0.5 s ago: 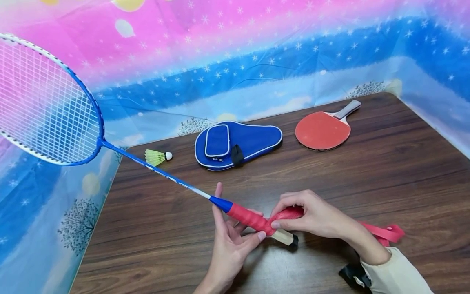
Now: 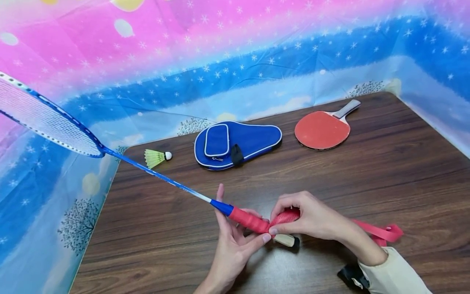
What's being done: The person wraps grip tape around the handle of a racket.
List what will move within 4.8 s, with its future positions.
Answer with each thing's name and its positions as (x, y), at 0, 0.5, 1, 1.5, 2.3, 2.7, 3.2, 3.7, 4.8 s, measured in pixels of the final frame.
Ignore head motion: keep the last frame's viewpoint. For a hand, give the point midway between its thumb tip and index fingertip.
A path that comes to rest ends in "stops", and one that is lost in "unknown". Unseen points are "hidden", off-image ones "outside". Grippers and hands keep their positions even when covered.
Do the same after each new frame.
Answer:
blue and white badminton racket: (144, 168) (141, 166) (149, 162) (148, 145) (151, 138) (148, 138) (148, 140) (159, 134) (163, 138)
left hand: (239, 208) (239, 207) (245, 211) (242, 207) (244, 209) (242, 207) (241, 206) (245, 207) (248, 212)

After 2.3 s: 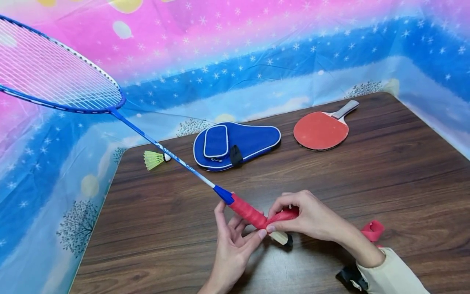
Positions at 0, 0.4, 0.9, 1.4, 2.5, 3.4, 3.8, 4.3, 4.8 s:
blue and white badminton racket: (150, 140) (147, 139) (147, 141) (158, 135) (161, 139) (143, 141) (146, 149) (137, 150) (130, 157)

